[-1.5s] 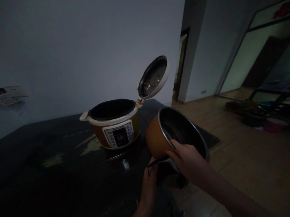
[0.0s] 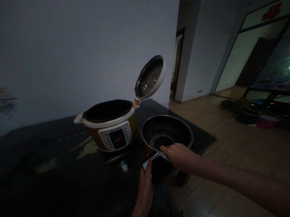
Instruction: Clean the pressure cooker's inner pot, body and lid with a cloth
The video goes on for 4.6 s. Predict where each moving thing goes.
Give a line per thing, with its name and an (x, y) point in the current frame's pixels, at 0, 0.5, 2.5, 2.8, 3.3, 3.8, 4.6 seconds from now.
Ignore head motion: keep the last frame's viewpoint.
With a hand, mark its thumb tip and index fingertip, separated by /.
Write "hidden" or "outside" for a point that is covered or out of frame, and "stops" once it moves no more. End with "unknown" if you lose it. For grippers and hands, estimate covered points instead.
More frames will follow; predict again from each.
gold inner pot: (166, 139) (168, 139) (162, 131) stops
black and white cloth: (159, 168) (162, 166) (113, 163) (110, 159) (111, 161) (124, 149) (95, 105)
left hand: (149, 160)/(149, 155) (151, 161)/(151, 157) (108, 158)/(110, 157) (105, 155)/(107, 153) (104, 156)/(97, 163) (69, 109)/(79, 117) (80, 113)/(84, 110)
right hand: (172, 154)/(163, 153) (171, 153)/(166, 153) (116, 165)/(116, 153) (111, 157)/(112, 152) (117, 158)/(119, 151) (129, 143)/(128, 140) (95, 99)/(90, 96)

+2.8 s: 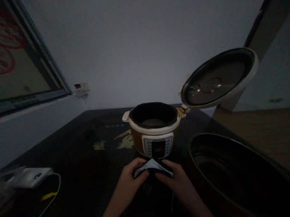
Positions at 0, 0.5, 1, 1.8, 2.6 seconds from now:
black and white cloth: (153, 176) (155, 180) (172, 173) (140, 106) (133, 115)
left hand: (150, 170)/(151, 167) (153, 176)/(141, 176) (131, 118)/(136, 126) (129, 113)/(131, 110) (124, 111)/(129, 109)
right hand: (155, 174)/(154, 165) (162, 180)/(160, 166) (181, 170)/(175, 161) (141, 101)/(137, 97) (129, 117)/(123, 114)

